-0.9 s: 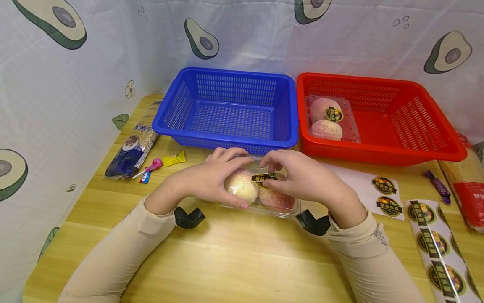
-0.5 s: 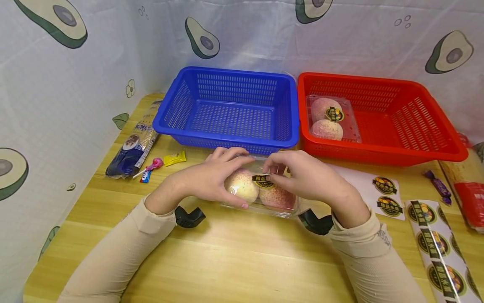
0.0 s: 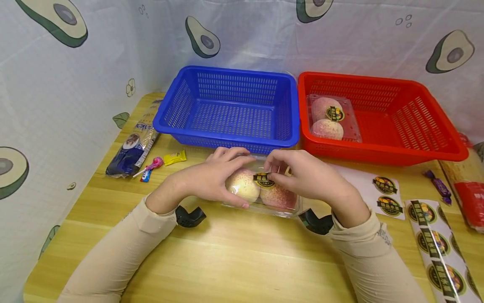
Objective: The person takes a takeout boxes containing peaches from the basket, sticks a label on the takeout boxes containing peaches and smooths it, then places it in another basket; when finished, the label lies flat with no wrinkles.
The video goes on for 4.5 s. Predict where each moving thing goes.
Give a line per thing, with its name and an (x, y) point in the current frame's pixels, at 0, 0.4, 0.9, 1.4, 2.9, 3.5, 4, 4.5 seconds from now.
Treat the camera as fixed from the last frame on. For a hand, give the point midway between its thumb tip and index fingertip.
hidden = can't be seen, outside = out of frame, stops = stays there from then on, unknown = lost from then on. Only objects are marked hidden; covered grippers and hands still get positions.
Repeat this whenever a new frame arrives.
clear plastic box of two peaches: (262, 187) (261, 187) (261, 187) (262, 186) (262, 187) (263, 187) (263, 187) (261, 197)
round black and yellow label sticker: (264, 179) (265, 177) (264, 178) (264, 177) (264, 178) (265, 178) (265, 178) (265, 190)
right hand: (278, 176) (271, 171) (281, 175) (278, 187) (284, 185) (279, 184) (282, 181) (290, 178)

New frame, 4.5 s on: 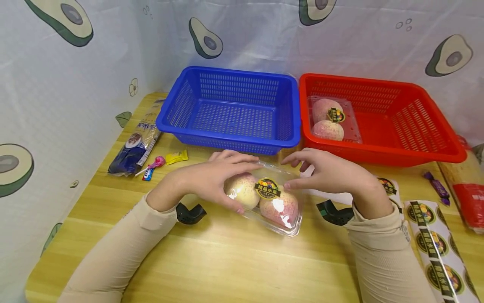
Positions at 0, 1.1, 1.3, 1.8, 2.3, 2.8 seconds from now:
clear plastic box of two peaches: (263, 196) (258, 196) (258, 195) (254, 190) (255, 201) (287, 177)
round black and yellow label sticker: (267, 189) (259, 189) (258, 189) (248, 183) (248, 192) (284, 166)
left hand: (262, 190) (210, 118) (204, 114) (199, 111) (186, 105) unknown
right hand: (292, 177) (275, 182) (275, 179) (267, 178) (271, 179) (309, 155)

